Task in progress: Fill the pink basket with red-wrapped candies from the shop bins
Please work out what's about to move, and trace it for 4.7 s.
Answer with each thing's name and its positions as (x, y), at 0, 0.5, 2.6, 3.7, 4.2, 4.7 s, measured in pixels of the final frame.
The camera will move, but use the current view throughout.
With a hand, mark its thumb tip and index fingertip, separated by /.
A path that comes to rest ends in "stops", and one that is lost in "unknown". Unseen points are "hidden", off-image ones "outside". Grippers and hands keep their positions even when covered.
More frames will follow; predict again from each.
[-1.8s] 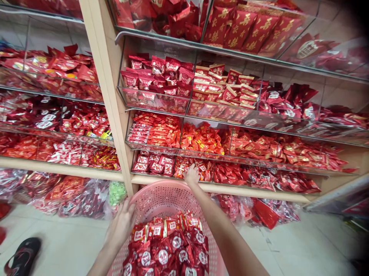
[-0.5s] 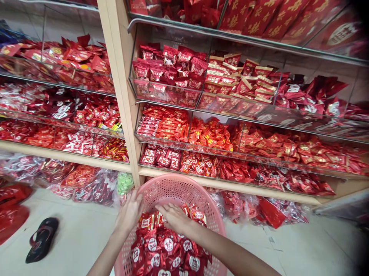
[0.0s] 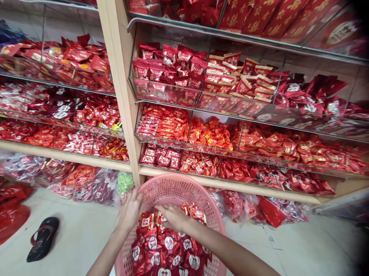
second handful of red-wrapped candies: hidden hidden hidden (196, 165) (199, 208) (197, 212)
right hand: (164, 226)/(155, 206) (160, 221)/(157, 202) (151, 209)/(152, 212) (192, 166)/(195, 165) (202, 211)/(198, 205) (197, 206)/(193, 207)

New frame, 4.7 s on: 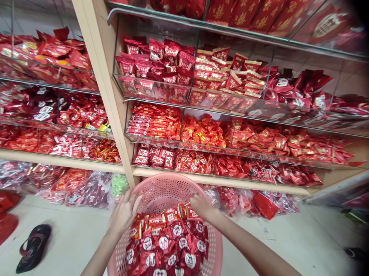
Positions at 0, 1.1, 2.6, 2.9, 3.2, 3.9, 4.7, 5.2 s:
pink perforated plastic basket: (165, 232) (166, 233) (168, 226) (168, 225) (168, 224) (168, 224) (167, 226) (166, 229)
second handful of red-wrapped candies: (191, 211) (148, 221) hidden hidden hidden hidden hidden hidden
right hand: (192, 205)/(188, 206) (145, 221)/(143, 221) (204, 166)/(206, 164) (204, 170)/(207, 167) (204, 171)/(206, 166) (203, 167)/(207, 161) (200, 168)/(203, 163) (200, 169)/(202, 164)

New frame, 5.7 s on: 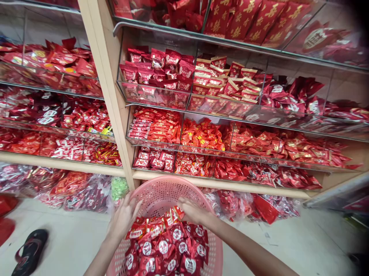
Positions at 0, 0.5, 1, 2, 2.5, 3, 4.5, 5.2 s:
pink perforated plastic basket: (166, 235) (166, 236) (165, 236) (165, 237) (165, 236) (166, 233) (169, 226) (166, 233)
third handful of red-wrapped candies: (178, 212) (178, 216) (178, 214) (165, 222) (166, 224) hidden hidden hidden
right hand: (181, 220)/(176, 208) (181, 227)/(175, 212) (178, 222)/(175, 208) (169, 233)/(163, 215) (168, 240)/(167, 223) (188, 177)/(187, 173) (200, 163)/(196, 161) (198, 173)/(194, 166)

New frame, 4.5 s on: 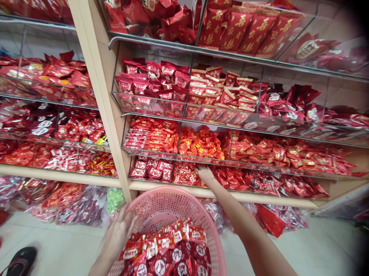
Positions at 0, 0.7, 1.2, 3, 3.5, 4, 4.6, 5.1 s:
pink perforated plastic basket: (167, 245) (163, 253) (162, 255) (164, 248) (166, 237) stops
fourth handful of red-wrapped candies: (198, 172) (195, 175) (188, 230) hidden hidden hidden hidden hidden
right hand: (199, 172)/(196, 170) (197, 183)/(193, 176) (196, 235)/(190, 228) (194, 204)/(201, 199) (186, 165)/(190, 165) (190, 168)/(195, 166) (198, 168)/(203, 166) (193, 174)/(198, 171)

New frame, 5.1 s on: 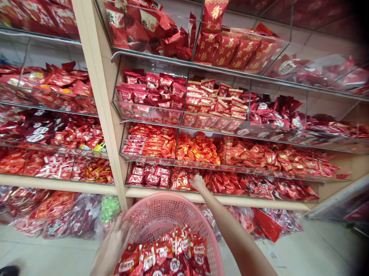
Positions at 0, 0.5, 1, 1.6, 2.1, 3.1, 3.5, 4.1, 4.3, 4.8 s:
pink perforated plastic basket: (165, 248) (165, 252) (161, 265) (162, 269) stops
fifth handful of red-wrapped candies: (193, 179) (190, 177) (189, 179) (166, 210) (120, 270) (149, 252) (146, 253) (150, 246) (163, 239) (164, 253)
left hand: (130, 229)/(131, 223) (130, 228)/(131, 223) (131, 229)/(130, 225) (129, 224)/(133, 217) (118, 221)/(127, 215) (116, 221)/(127, 216) (116, 221)/(126, 216) stops
right hand: (191, 179)/(196, 176) (188, 177)/(193, 175) (184, 182)/(191, 175) (163, 221)/(165, 195) outside/(116, 252) (152, 263)/(145, 241) (147, 266)/(142, 242) (143, 257)/(145, 232) (155, 246)/(158, 226) outside/(159, 247)

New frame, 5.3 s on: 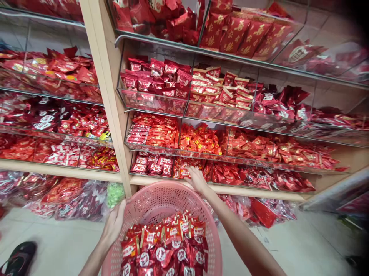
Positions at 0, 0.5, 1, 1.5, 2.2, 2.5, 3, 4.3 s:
pink perforated plastic basket: (163, 238) (165, 232) (166, 232) (163, 231) (166, 232) (166, 232) (164, 238) (165, 244)
sixth handful of red-wrapped candies: hidden hidden (192, 167) (184, 167) (185, 167) (182, 165) hidden (165, 220)
left hand: (125, 202)/(132, 200) (125, 202)/(132, 199) (126, 203)/(133, 200) (126, 203)/(132, 200) (128, 202)/(134, 199) (127, 203)/(133, 200) (128, 202)/(135, 201) (136, 247)/(140, 226)
right hand: (185, 178)/(184, 169) (183, 178)/(183, 171) (190, 162)/(191, 163) (179, 166)/(189, 160) (183, 162)/(190, 160) (179, 164)/(184, 161) unknown

